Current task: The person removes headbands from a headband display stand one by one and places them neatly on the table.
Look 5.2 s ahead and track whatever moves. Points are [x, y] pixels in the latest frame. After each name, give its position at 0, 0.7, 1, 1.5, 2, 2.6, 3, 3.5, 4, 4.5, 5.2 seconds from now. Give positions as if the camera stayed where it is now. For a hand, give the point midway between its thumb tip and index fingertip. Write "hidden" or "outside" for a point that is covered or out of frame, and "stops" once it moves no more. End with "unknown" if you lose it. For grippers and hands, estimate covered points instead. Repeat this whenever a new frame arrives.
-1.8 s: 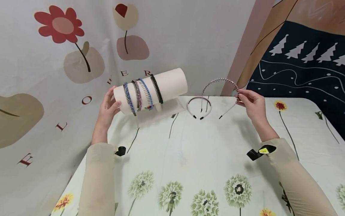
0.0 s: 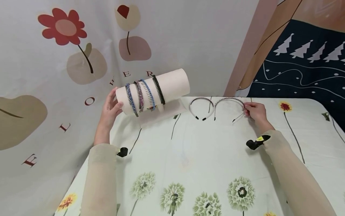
right hand: [241, 105] [239, 107] [240, 107] [240, 107] [240, 106] [238, 105] [239, 104] [238, 103] [236, 102] [233, 103] [226, 105]

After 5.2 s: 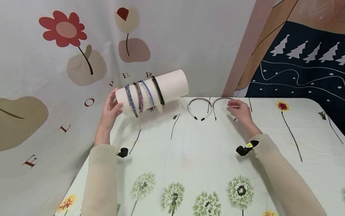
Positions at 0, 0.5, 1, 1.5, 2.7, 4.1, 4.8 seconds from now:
right hand: [224, 105] [218, 106] [210, 106] [204, 106] [190, 107] [173, 106] [165, 104]

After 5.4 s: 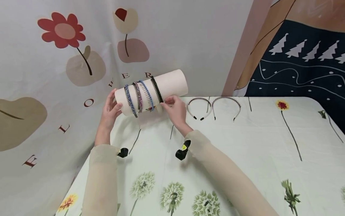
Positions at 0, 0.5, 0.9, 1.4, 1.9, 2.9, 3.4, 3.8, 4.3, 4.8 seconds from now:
black toothed headband: [157, 90] [160, 90] [163, 90] [167, 91] [170, 93] [176, 92] [180, 91] [182, 93] [189, 99] [193, 103]
right hand: [158, 101] [159, 104] [162, 105] [167, 107] [171, 109] [183, 105] [188, 102] [192, 101] [200, 99] [205, 100]

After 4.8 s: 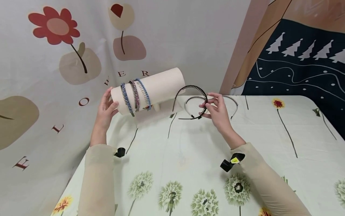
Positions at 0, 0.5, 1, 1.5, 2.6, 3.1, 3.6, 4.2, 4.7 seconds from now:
black toothed headband: [191, 101] [194, 105] [204, 108] [215, 109] [236, 105] [245, 105] [251, 107] [253, 108] hidden
right hand: [203, 98] [205, 103] [214, 101] [226, 100] [247, 95] [255, 96] [261, 98] [263, 101] unknown

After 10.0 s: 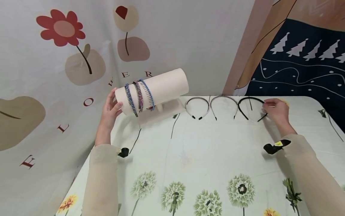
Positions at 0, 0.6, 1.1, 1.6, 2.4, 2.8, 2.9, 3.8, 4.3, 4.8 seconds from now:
right hand: [260, 103] [254, 104] [247, 104] [239, 104] [221, 101] [210, 101] [207, 102] [178, 101] [157, 102] [146, 102]

